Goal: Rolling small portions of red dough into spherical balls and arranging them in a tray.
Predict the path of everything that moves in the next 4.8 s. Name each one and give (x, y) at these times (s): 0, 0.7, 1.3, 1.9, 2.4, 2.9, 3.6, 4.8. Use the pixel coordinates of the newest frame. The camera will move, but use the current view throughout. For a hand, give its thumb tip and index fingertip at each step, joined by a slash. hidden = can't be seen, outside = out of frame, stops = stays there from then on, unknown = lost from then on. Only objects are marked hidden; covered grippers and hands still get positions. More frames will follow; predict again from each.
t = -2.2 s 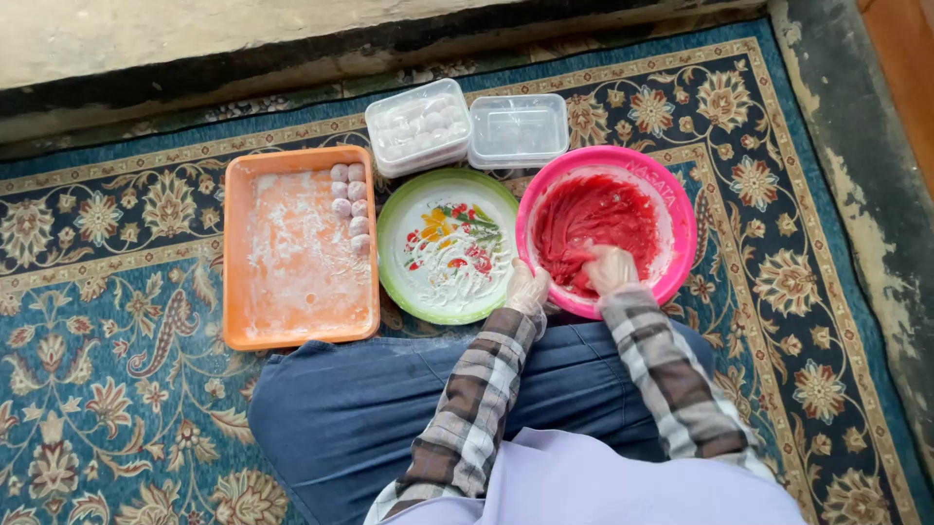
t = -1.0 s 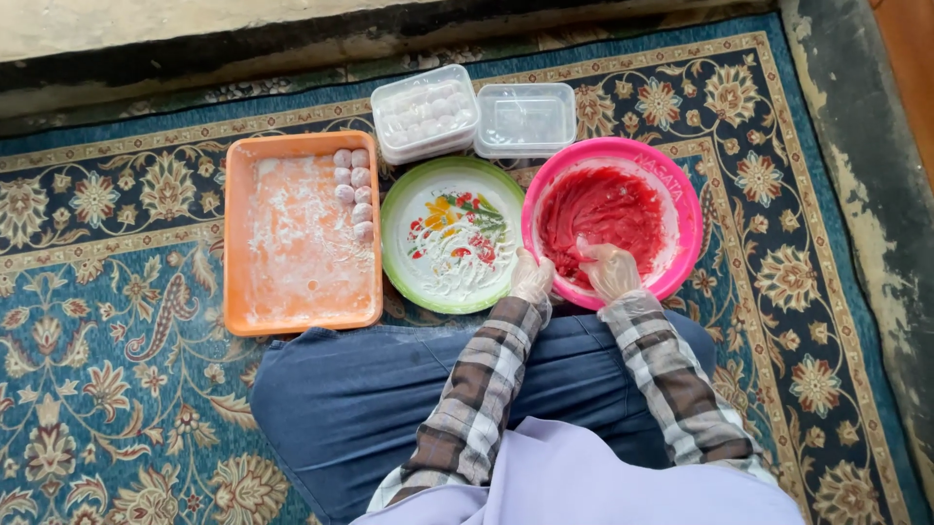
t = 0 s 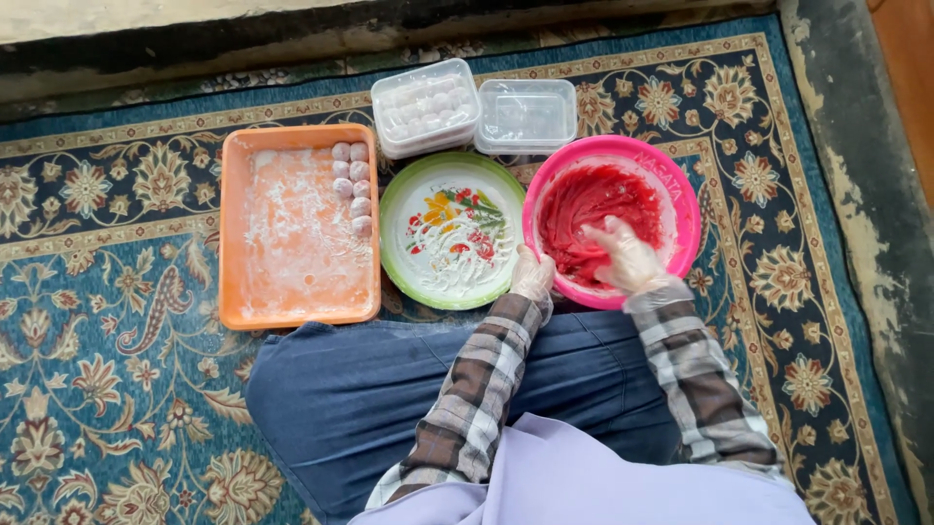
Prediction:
small portion of red dough: hidden hidden hidden hidden (638, 240) (665, 230) (473, 283) (441, 316)
left hand: (544, 255)/(525, 249) (544, 256)/(524, 246) (544, 257)/(522, 247) (548, 257)/(524, 248) (547, 259)/(531, 254) (535, 244)/(514, 247) (502, 304)/(469, 256) (463, 317)/(455, 292)
right hand: (595, 276)/(588, 231) (592, 261)/(587, 250) (603, 263)/(594, 248) (617, 254)/(608, 240) (624, 239)/(624, 228) (629, 225)/(641, 212) (521, 274)/(484, 256) (438, 327)/(433, 311)

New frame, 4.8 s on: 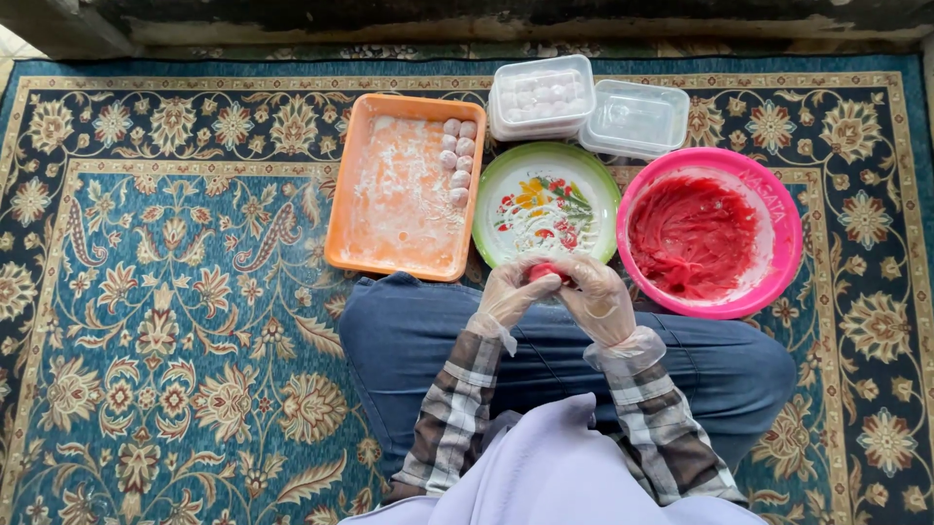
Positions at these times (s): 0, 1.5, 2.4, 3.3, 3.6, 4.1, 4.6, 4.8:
small portion of red dough: (544, 273) (560, 287) (569, 282) (567, 285) (566, 285) (575, 285) (536, 255) (550, 263)
left hand: (561, 280)/(555, 257) (586, 295)/(576, 279) (581, 283)/(573, 275) (582, 283)/(573, 275) (582, 283)/(570, 281) (582, 284)/(566, 281) (533, 253)/(535, 244) (537, 256)/(551, 247)
right hand: (543, 279)/(544, 263) (581, 291)/(569, 281) (590, 282)/(582, 273) (573, 287)/(571, 275) (578, 285)/(580, 275) (606, 286)/(614, 270) (719, 256)/(718, 239) (680, 272)/(687, 255)

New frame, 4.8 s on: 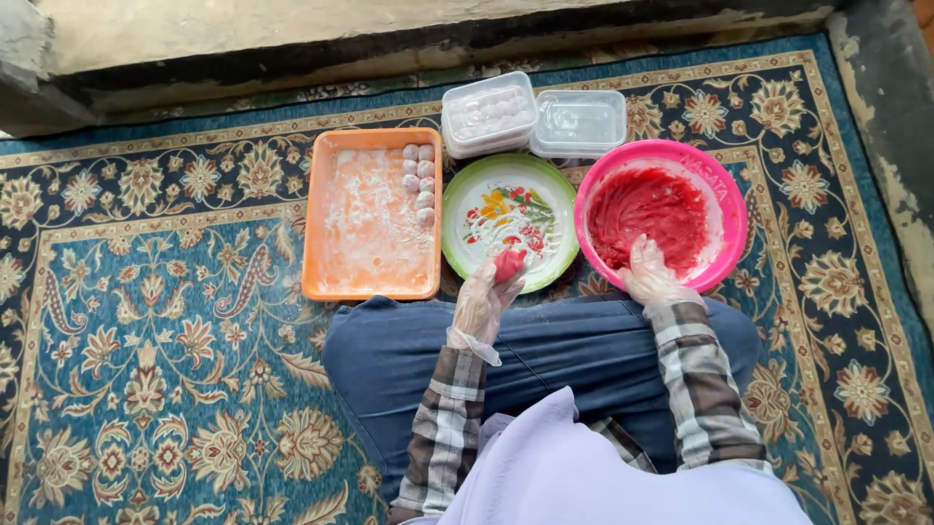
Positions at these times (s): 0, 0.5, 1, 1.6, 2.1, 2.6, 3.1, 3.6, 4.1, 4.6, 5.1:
small portion of red dough: (508, 265) (510, 267) (511, 264) (548, 252) (522, 280) (525, 282) (534, 276) (524, 260) (521, 274) (521, 282) (532, 279)
left hand: (495, 261)/(507, 251) (495, 266)/(505, 253) (479, 263)/(510, 258) (482, 265)/(495, 249) (534, 283)/(519, 263) (525, 281)/(518, 275) (511, 277)/(505, 277) (524, 266)/(517, 258) (522, 279)/(520, 266) (524, 283)/(518, 275) (508, 280)/(505, 277)
right hand: (637, 259)/(641, 242) (540, 287)/(549, 255) (519, 267)/(525, 246) (556, 248)/(557, 236) (537, 266)/(527, 246) (528, 287)/(529, 270) (565, 275)/(567, 261) (529, 271)/(527, 248) (521, 293)/(537, 237) (527, 289)/(530, 271) (555, 280)/(559, 263)

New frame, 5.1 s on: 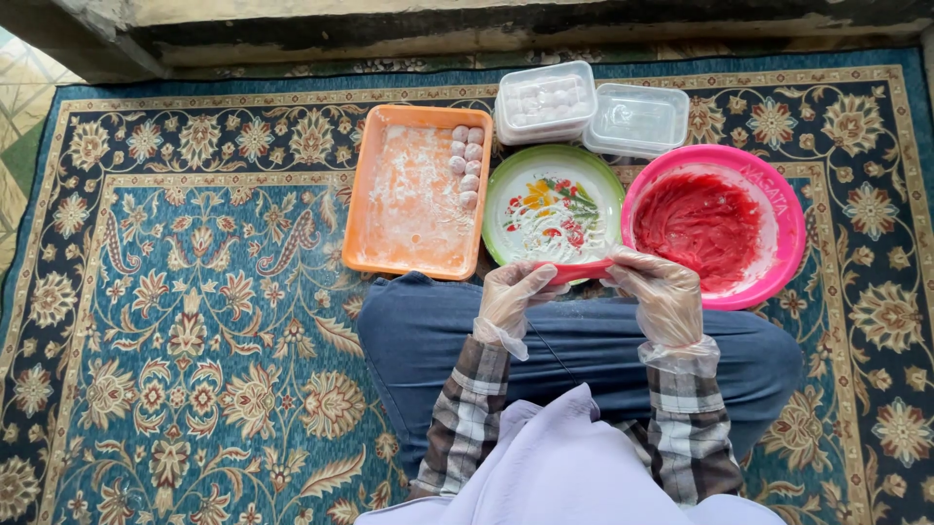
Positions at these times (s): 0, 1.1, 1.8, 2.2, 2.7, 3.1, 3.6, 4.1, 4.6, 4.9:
small portion of red dough: (581, 270) (573, 268) (584, 270) (591, 268) (573, 248) (564, 262) (567, 271) (583, 271) (583, 261) (573, 248)
left hand: (556, 268)/(553, 265) (580, 268)/(577, 258) (572, 269)/(564, 265) (561, 266)/(555, 263) (577, 258)/(569, 240) (560, 261)/(558, 249) (572, 271)/(564, 264) (555, 268)/(550, 266) (555, 261)/(550, 256) (563, 253)/(568, 242)
right hand: (606, 273)/(612, 256) (559, 284)/(575, 237) (600, 276)/(608, 262) (619, 278)/(627, 259) (588, 271)/(589, 238) (580, 278)/(607, 232) (572, 282)/(578, 264) (611, 279)/(618, 258) (610, 263)/(620, 245) (583, 274)/(579, 236)

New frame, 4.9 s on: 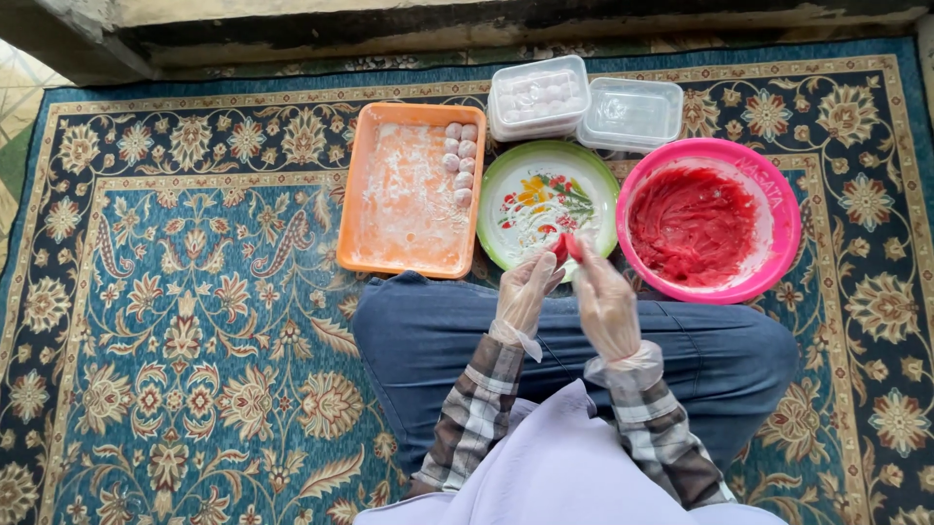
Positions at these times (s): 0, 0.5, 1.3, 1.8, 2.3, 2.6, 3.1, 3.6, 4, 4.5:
small portion of red dough: (566, 246) (559, 264) (569, 276) (576, 272) (574, 256) (559, 249) (558, 263) (567, 269) (574, 265) (570, 243)
left hand: (556, 251)/(561, 240) (561, 266)/(563, 254) (553, 271)/(548, 265) (540, 267)/(534, 262) (558, 260)/(551, 248) (565, 259)/(556, 238) (561, 264)/(557, 243) (554, 263)/(547, 256) (538, 263)/(532, 257) (554, 252)/(548, 242)
right hand: (577, 273)/(572, 234) (551, 281)/(574, 228) (585, 279)/(590, 264) (605, 283)/(617, 264) (587, 265)/(600, 240) (560, 290)/(563, 233) (542, 279)/(555, 243) (581, 276)/(584, 260) (613, 267)/(617, 249) (587, 257)/(592, 232)

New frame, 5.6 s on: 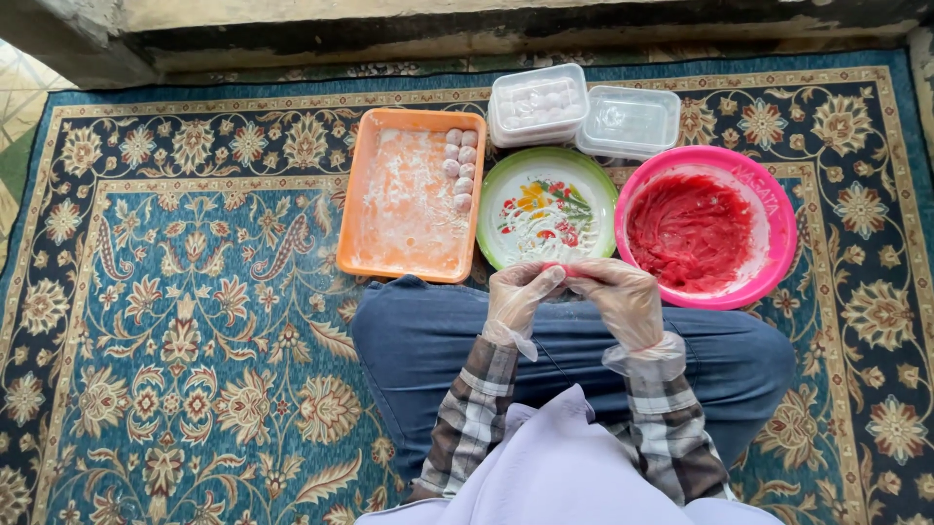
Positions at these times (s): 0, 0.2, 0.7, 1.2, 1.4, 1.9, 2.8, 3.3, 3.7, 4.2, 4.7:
small portion of red dough: (565, 270) (573, 272) (580, 270) (565, 252) (555, 255) (562, 278) (584, 273) (571, 251) (566, 265) (570, 278) (580, 276)
left hand: (566, 269)/(558, 262) (564, 268)/(556, 262) (545, 265)/(540, 261) (578, 265)/(567, 242) (563, 264)/(554, 243) (571, 281)/(563, 265) (553, 270)/(544, 264) (581, 264)/(566, 241) (569, 269)/(565, 254) (564, 274)/(556, 269) (547, 271)/(540, 267)
right hand: (563, 281)/(567, 264) (591, 281)/(595, 262) (609, 283)/(616, 264) (574, 279)/(569, 238) (581, 295)/(563, 245) (552, 285)/(557, 264) (610, 283)/(621, 264) (580, 278)/(582, 235) (560, 289)/(590, 233) (579, 284)/(581, 265) (618, 277)/(623, 261)

